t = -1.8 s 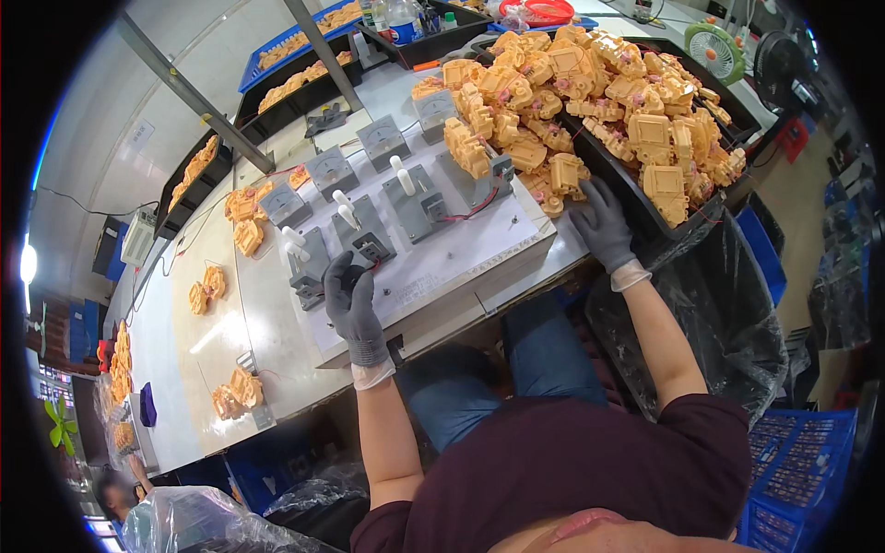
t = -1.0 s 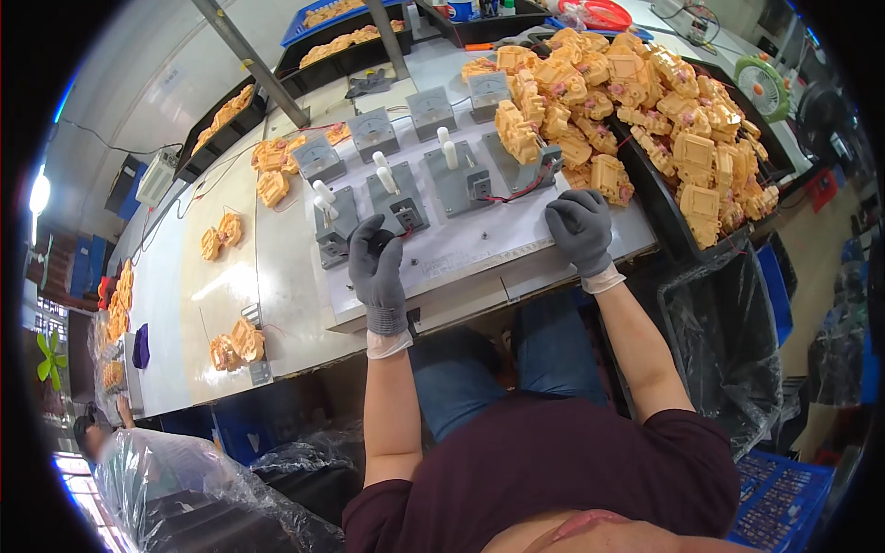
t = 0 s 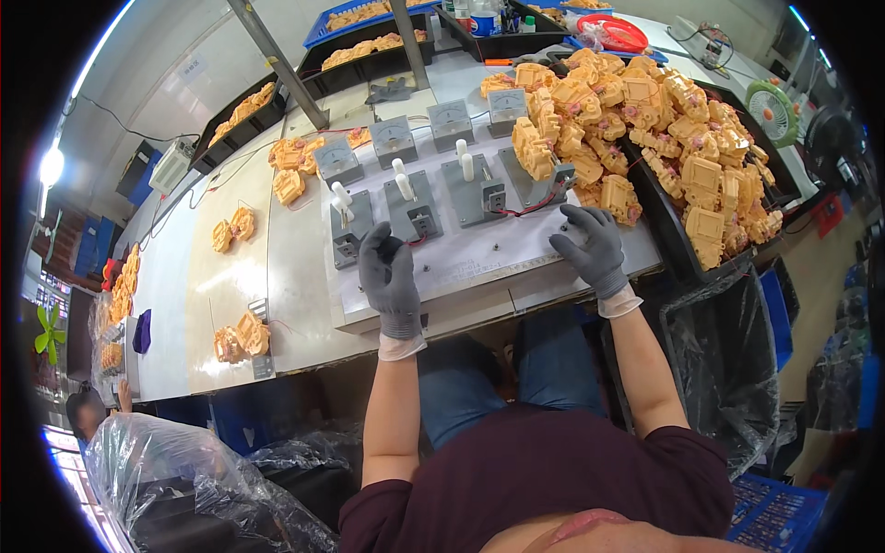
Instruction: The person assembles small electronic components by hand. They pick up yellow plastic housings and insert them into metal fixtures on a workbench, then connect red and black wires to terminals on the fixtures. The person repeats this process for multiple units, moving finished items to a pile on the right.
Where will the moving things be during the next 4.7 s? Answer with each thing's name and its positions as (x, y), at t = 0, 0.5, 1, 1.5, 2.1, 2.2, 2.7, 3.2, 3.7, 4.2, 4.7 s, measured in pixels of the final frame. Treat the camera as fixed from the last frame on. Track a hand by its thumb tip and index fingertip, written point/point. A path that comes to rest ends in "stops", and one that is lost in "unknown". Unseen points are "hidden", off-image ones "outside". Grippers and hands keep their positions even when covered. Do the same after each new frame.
yellow plastic housing: (531, 149) (534, 130) (400, 44) (232, 306) (241, 284) stops
yellow plastic housing: (223, 235) (223, 235) (223, 235) (223, 235) (223, 235) (223, 235) (223, 235) (223, 235) (223, 235) (235, 221) (260, 214)
yellow plastic housing: (243, 223) (243, 223) (243, 223) (243, 223) (243, 223) (243, 223) (243, 223) (243, 223) (243, 223) (264, 216) (297, 215)
left hand: (406, 248)/(388, 226) (572, 169)/(539, 137) (400, 62)/(379, 35) (222, 295)/(216, 297) (231, 256)/(220, 245) (240, 250)/(227, 232) (225, 312)/(187, 302) (259, 329)/(221, 318) (259, 260)/(241, 261) (268, 206)/(249, 212) (286, 225)/(280, 208)
right hand: (558, 237)/(567, 209) (539, 207)/(564, 172) (561, 202)/(572, 186) (576, 201)/(587, 182) (597, 211)/(607, 190) (601, 215)/(611, 192) (610, 213)/(617, 193) (602, 209)/(610, 187) (609, 219)/(615, 193) (603, 221)/(609, 197) (590, 218)/(597, 193)

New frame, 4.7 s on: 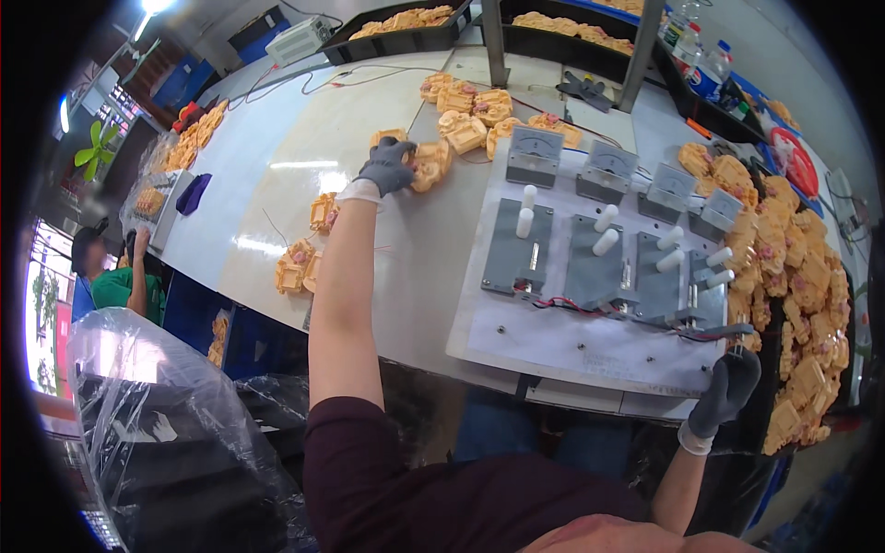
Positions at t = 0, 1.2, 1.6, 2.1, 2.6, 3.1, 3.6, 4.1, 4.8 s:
yellow plastic housing: (387, 142) (741, 243) (731, 275) stops
yellow plastic housing: (429, 165) (462, 199) (462, 199) (462, 199) (462, 199) (460, 179) (426, 175) (622, 224) (613, 241)
left hand: (413, 171)/(413, 147) (741, 258)/(740, 236) (750, 293)/(728, 245) (655, 402)/(670, 386) (573, 423)/(587, 428) (459, 184)/(430, 162) (413, 158)/(405, 151) (644, 245)/(627, 202) (564, 314)/(571, 288)
right hand: (723, 365)/(742, 349) (705, 355)/(719, 335) (709, 352)/(724, 333) (697, 350)/(713, 336) (596, 364)/(601, 344) (587, 353)/(595, 330) (589, 345)/(621, 295) (594, 354)/(606, 308) (575, 333)/(596, 308)

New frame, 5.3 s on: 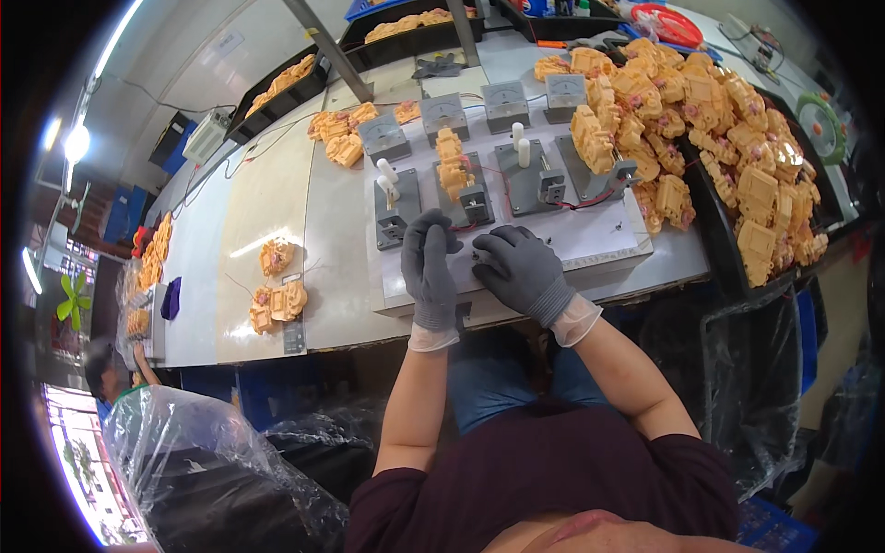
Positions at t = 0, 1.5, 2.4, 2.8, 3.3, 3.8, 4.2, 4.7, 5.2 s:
yellow plastic housing: (451, 162) (451, 162) (451, 162) (451, 165) (567, 31) (720, 71) (712, 73) hidden hidden
yellow plastic housing: (344, 149) (344, 149) (344, 149) (344, 149) (344, 149) (344, 149) (344, 149) (343, 175) (316, 201)
left hand: (431, 229)/(438, 213) (424, 228)/(429, 211) (475, 242)/(467, 208) (468, 242)/(474, 211) (462, 254)/(468, 214) (455, 259)/(453, 225) (321, 175)/(321, 162) (350, 190)/(346, 178) (301, 195)/(314, 186)
right hand: (482, 268)/(484, 245) (480, 271)/(476, 236) (486, 259)/(482, 231) (470, 181)/(478, 151) (570, 53)/(579, 17) (725, 74)/(721, 67) (735, 93)/(709, 60) (690, 110)/(688, 70) (464, 240)/(461, 185)

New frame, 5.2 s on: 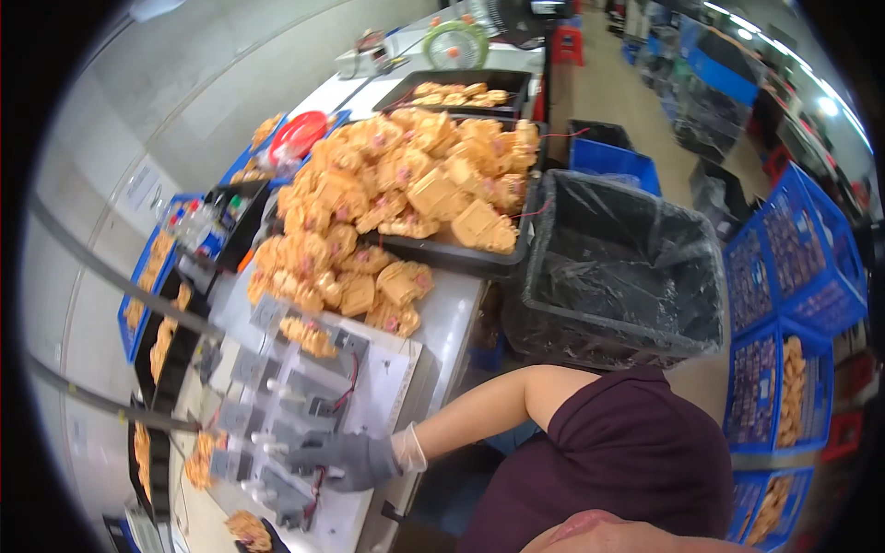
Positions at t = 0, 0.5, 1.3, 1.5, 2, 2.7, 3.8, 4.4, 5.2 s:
yellow plastic housing: (307, 336) (307, 336) (307, 336) (307, 336) (307, 336) (307, 336) (305, 332) (308, 210) hidden
yellow plastic housing: (249, 529) (223, 470) (271, 449) stops
left hand: (237, 535)/(237, 520) (202, 484)/(197, 457) (301, 490)/(274, 487) (322, 486)/(303, 481) (323, 487)/(304, 479) (330, 487)/(311, 482) (396, 372)/(361, 339) (387, 370)/(350, 348) (200, 453)/(189, 457)
right hand: (331, 482)/(289, 458) (351, 480)/(319, 473) (348, 478)/(330, 463) (356, 467)/(337, 457) (379, 358)/(396, 353) (379, 358)/(397, 355) (316, 343)/(295, 310) (334, 222)/(302, 217) (470, 320)/(463, 310)

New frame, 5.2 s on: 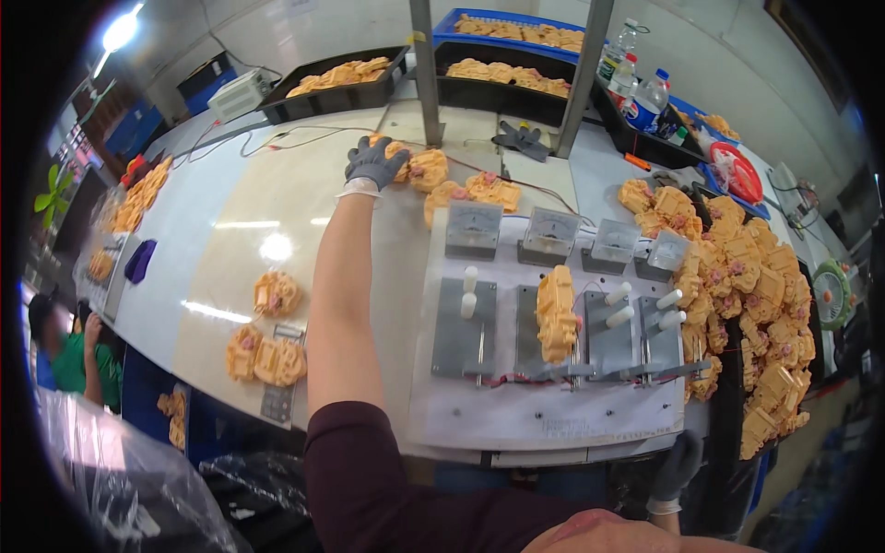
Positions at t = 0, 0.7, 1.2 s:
yellow plastic housing: (373, 147) (358, 211) (348, 259)
yellow plastic housing: (397, 160) (397, 233) (387, 271)
left hand: (407, 155)/(389, 140) (399, 238)/(373, 220) (361, 256)/(321, 242)
right hand: (681, 440)/(688, 431) (658, 434)/(670, 420) (679, 444)/(687, 430)

